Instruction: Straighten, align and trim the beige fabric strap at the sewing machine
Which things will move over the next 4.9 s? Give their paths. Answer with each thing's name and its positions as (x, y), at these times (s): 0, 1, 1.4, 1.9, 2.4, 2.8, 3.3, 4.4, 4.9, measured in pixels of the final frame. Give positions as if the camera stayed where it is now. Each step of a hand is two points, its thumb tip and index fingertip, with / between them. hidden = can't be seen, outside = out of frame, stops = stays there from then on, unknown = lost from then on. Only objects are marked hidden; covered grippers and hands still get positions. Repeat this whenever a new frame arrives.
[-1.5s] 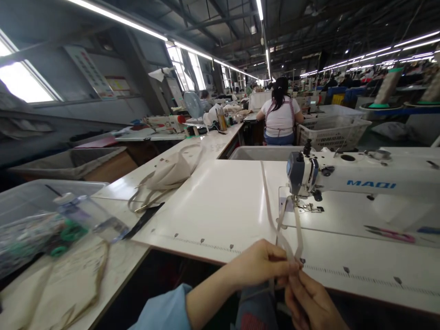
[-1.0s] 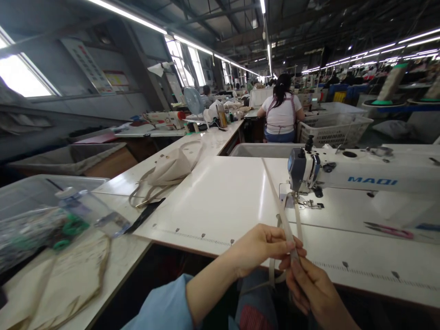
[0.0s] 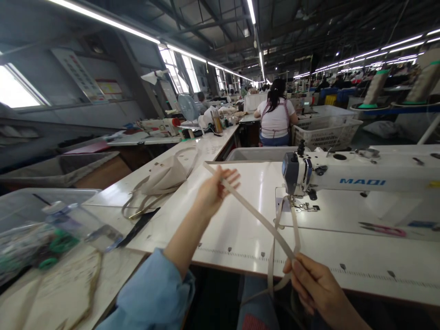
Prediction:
beige fabric strap: (268, 225) (263, 237) (286, 247) (286, 246) (287, 250) (288, 248) (288, 245) (289, 244) (292, 248)
left hand: (231, 169)/(238, 173) (217, 166)/(226, 169) (283, 236)/(277, 216) (282, 231)/(271, 209) (284, 240)/(270, 209) (286, 238)/(270, 206) (289, 244)/(267, 204) (292, 256)/(296, 245) (292, 255)/(304, 250)
right hand: (292, 261)/(283, 276) (295, 286)/(287, 295) (291, 269)/(282, 265) (296, 267)/(283, 263) (294, 269)/(283, 262) (297, 271)/(285, 261) (297, 261)/(289, 256) (295, 260)/(290, 258) (302, 257)/(294, 265)

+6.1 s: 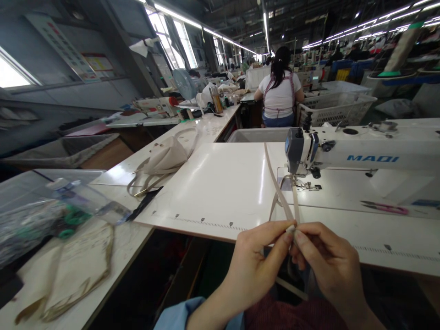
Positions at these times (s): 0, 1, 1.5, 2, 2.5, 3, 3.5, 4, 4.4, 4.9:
beige fabric strap: (291, 223) (270, 223) (260, 228) (265, 234) (261, 241) (269, 244) stops
pink thread snips: (386, 207) (386, 207) (386, 207) (372, 202) (285, 248) (276, 247) stops
left hand: (291, 242)/(303, 228) (266, 228)/(270, 209) (262, 235)/(255, 228) (272, 249)/(267, 230) (269, 255)/(265, 236) (275, 260)/(271, 240) (280, 261)/(275, 242) (277, 262)/(274, 243) (280, 262)/(275, 242) (277, 260)/(274, 241)
right hand: (297, 237)/(293, 242) (282, 237)/(274, 231) (342, 217)/(337, 208) (376, 208)/(374, 214) (285, 246)/(291, 269) (275, 249)/(291, 269) (274, 247)/(289, 272) (276, 244)/(289, 271) (275, 249)/(290, 272) (274, 250)/(290, 272)

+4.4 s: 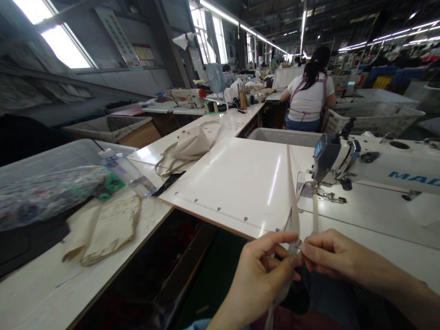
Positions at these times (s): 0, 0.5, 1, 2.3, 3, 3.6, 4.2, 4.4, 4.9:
beige fabric strap: (294, 245) (293, 243) (295, 246) (297, 245) (299, 244) (301, 250) (302, 249) (302, 249) (297, 241)
pink thread snips: (303, 248) (302, 248) (304, 250) (322, 253) (312, 250) (308, 257) (309, 257) (310, 258) (320, 244)
left hand: (304, 263)/(298, 242) (302, 259)/(297, 240) (308, 266)/(300, 243) (300, 257)/(289, 237) (304, 262)/(294, 248) (307, 275)/(295, 252) (309, 270)/(297, 253) (311, 269)/(297, 250) (304, 258)/(288, 228)
right hand: (300, 248)/(311, 275) (299, 249)/(312, 275) (299, 251)/(310, 276) (313, 264)/(313, 267) (313, 257)/(314, 252) (313, 265)/(314, 263) (313, 265)/(319, 266) (313, 266)/(319, 271) (308, 259)/(304, 250)

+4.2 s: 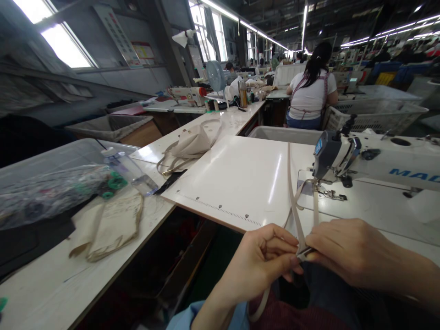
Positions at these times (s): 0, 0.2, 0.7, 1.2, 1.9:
beige fabric strap: (301, 244) (302, 244) (297, 236) (291, 231) (306, 229)
pink thread snips: (308, 251) (309, 252) (316, 240) (368, 240) (343, 253)
left hand: (307, 264)/(297, 248) (309, 263)/(296, 246) (303, 253)/(288, 224) (301, 244)/(286, 220) (314, 238)/(302, 220)
right hand: (313, 259)/(318, 261) (312, 261)/(318, 266) (307, 254)/(304, 246) (348, 233)/(355, 242) (324, 249)/(316, 247)

